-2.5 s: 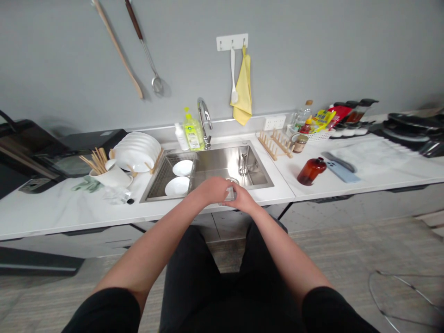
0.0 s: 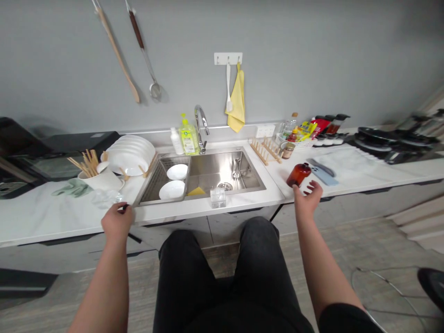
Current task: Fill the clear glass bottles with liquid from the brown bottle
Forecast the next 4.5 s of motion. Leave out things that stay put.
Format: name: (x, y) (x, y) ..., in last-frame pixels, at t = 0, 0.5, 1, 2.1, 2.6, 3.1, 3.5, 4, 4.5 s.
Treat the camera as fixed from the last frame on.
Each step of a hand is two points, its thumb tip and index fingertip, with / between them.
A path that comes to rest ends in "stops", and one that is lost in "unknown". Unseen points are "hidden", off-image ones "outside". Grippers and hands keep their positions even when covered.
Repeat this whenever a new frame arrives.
brown glass bottle: (298, 175) (300, 175) (236, 218) (224, 231) (233, 238) (303, 182) stops
small black bottle cap: (123, 209) (137, 215) (205, 211) (219, 221) (221, 226) (310, 172) stops
square clear glass bottle: (218, 198) (218, 198) (218, 198) (218, 198) (218, 198) (219, 197) (266, 174) (278, 170) (278, 170)
white pump top with tube: (218, 191) (218, 191) (218, 191) (218, 191) (218, 191) (218, 191) (268, 168) (287, 167) (287, 167)
left hand: (131, 208)/(127, 207) (143, 217)/(138, 211) (210, 214)/(207, 205) (211, 226)/(207, 204) (219, 229)/(221, 210) (222, 206)/(218, 187) (271, 182)/(265, 168) (275, 175)/(269, 161) (122, 199)/(92, 199)
right hand: (293, 186)/(311, 181) (287, 179)/(303, 175) (229, 232)/(235, 204) (219, 248)/(221, 215) (239, 260)/(230, 219) (292, 186)/(307, 180) (291, 186)/(305, 179) (291, 187)/(308, 178) (249, 199)/(249, 192)

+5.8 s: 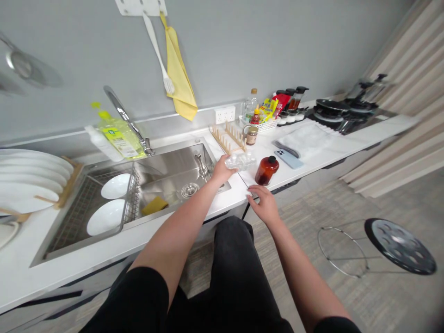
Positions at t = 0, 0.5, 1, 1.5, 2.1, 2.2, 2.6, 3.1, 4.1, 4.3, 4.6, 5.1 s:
brown glass bottle: (266, 171) (267, 171) (255, 172) (253, 174) (253, 174) (255, 173) (195, 240) (166, 281) (159, 300) (156, 311) (155, 307) (196, 233)
small black bottle cap: (272, 159) (272, 160) (260, 160) (259, 161) (259, 161) (259, 161) (186, 233) (128, 295) outside outside outside outside
left hand: (237, 170)/(231, 157) (203, 196)/(200, 182) (128, 226)/(125, 216) (121, 226)/(119, 218) (120, 226)/(119, 218) (120, 227)/(118, 218) (150, 257)/(155, 232) (153, 274)/(156, 268) (132, 297)/(144, 286) (132, 298)/(144, 290) (133, 293)/(142, 291) outside/(31, 287)
right hand: (249, 195)/(246, 192) (256, 181)/(277, 166) (245, 181)/(260, 170) (225, 207)/(230, 206) (250, 179)/(270, 169) (248, 177)/(266, 169) (194, 258)/(202, 223) (171, 303)/(160, 264) (170, 310)/(159, 281) (171, 315)/(160, 284) (170, 312)/(159, 283) (191, 242)/(202, 211)

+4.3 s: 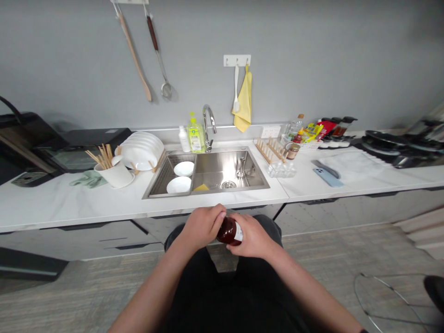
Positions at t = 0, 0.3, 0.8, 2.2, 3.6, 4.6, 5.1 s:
brown glass bottle: (230, 231) (230, 229) (253, 201) (274, 185) stops
small black bottle cap: (202, 217) (181, 213) (154, 209) (129, 192) hidden (128, 192) (128, 192)
square clear glass bottle: (286, 170) (286, 170) (286, 170) (286, 170) (307, 206) (227, 239) (227, 240)
white pump top with tube: hidden hidden hidden hidden (318, 198) (224, 228) (226, 229)
left hand: (223, 215)/(224, 218) (222, 214)/(222, 218) (150, 197)/(156, 204) (135, 193)/(126, 188) (143, 189)/(140, 188) (233, 240)/(226, 205) (231, 243)/(226, 207)
right hand: (231, 244)/(228, 223) (230, 242)/(227, 222) (244, 209)/(252, 193) (265, 195)/(278, 182) (298, 211)/(312, 198) (222, 253)/(223, 222) (223, 258)/(224, 224)

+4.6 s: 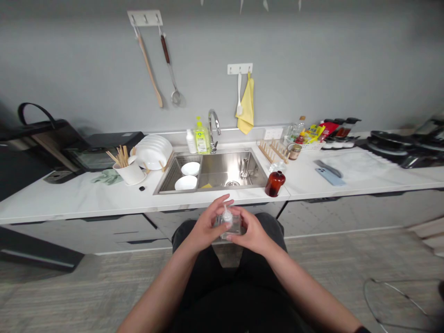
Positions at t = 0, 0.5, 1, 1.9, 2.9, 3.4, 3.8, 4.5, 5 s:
square clear glass bottle: (230, 225) (230, 225) (231, 222) (233, 221) (230, 216) (223, 206) (226, 202) (225, 203) (218, 207)
white pump top with tube: (227, 216) (228, 217) (228, 217) (224, 201) (205, 207) (138, 203) (142, 194) (143, 193) (144, 191)
left hand: (234, 225)/(229, 196) (232, 227)/(229, 198) (237, 228)/(238, 206) (228, 205)/(225, 192) (208, 209)/(202, 199) (145, 199)/(141, 202) (147, 191)/(143, 196) (139, 191)/(135, 193) (207, 219)/(201, 197)
right hand: (225, 238)/(226, 212) (226, 242)/(227, 214) (227, 238)/(228, 211) (228, 234)/(231, 210) (226, 229)/(230, 207) (222, 219)/(226, 202) (226, 214)/(229, 199) (224, 216)/(227, 200) (218, 223)/(218, 202)

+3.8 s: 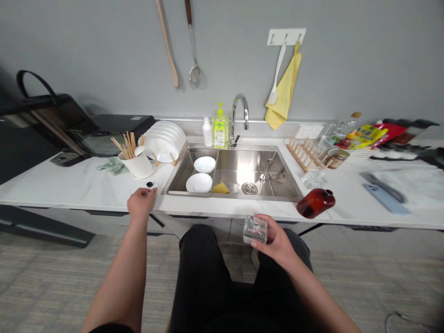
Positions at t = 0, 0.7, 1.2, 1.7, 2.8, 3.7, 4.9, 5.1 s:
brown glass bottle: (315, 203) (315, 203) (315, 203) (315, 203) (308, 193) (251, 164) stops
square clear glass bottle: (255, 230) (253, 232) (246, 241) (251, 249) (212, 215) (235, 151) (236, 157) (235, 158)
left hand: (155, 189)/(151, 193) (146, 189)/(141, 190) (227, 247)/(221, 213) (254, 269)/(246, 231) (218, 226)/(208, 203) (237, 157)/(235, 147) (238, 162)/(235, 153) (237, 162)/(235, 153)
right hand: (251, 242)/(255, 218) (249, 245)/(252, 219) (244, 262)/(244, 226) (249, 275)/(249, 228) (299, 196)/(312, 179) (249, 169)/(248, 157) (247, 171)/(245, 159) (247, 172)/(245, 161)

